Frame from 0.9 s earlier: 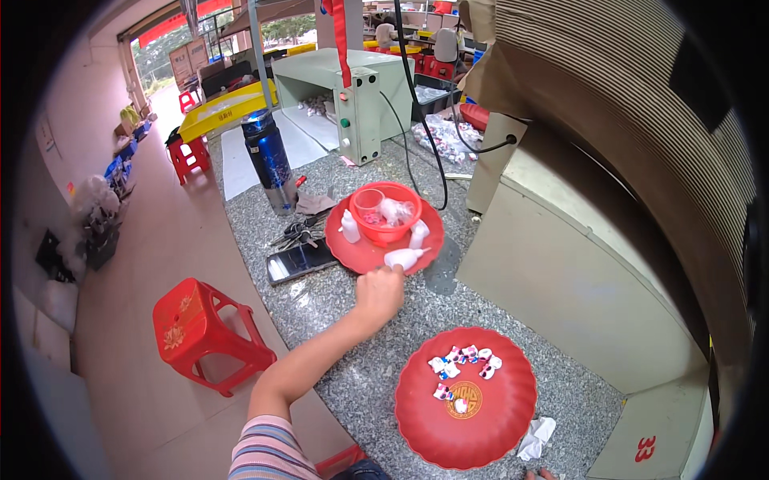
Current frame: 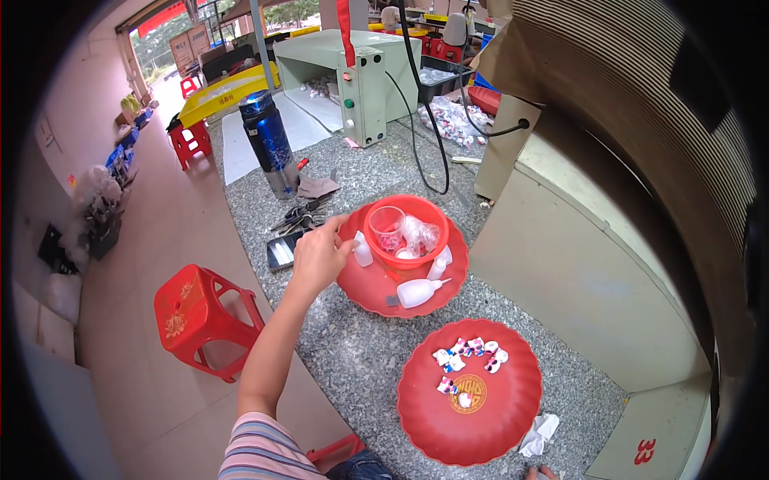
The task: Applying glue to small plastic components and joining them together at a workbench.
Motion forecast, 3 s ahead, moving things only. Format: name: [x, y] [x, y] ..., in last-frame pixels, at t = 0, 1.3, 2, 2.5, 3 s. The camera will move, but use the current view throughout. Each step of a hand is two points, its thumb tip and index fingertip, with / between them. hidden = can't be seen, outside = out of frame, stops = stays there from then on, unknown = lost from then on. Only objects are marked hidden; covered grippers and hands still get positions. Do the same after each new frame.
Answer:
red tray holding a bowl and glue bottles: [400, 260] hidden hidden [541, 398] [541, 398]
left hand: [354, 248]/[344, 224] [445, 413]/[444, 411] outside outside outside
right hand: [531, 465]/[542, 464] outside outside outside outside

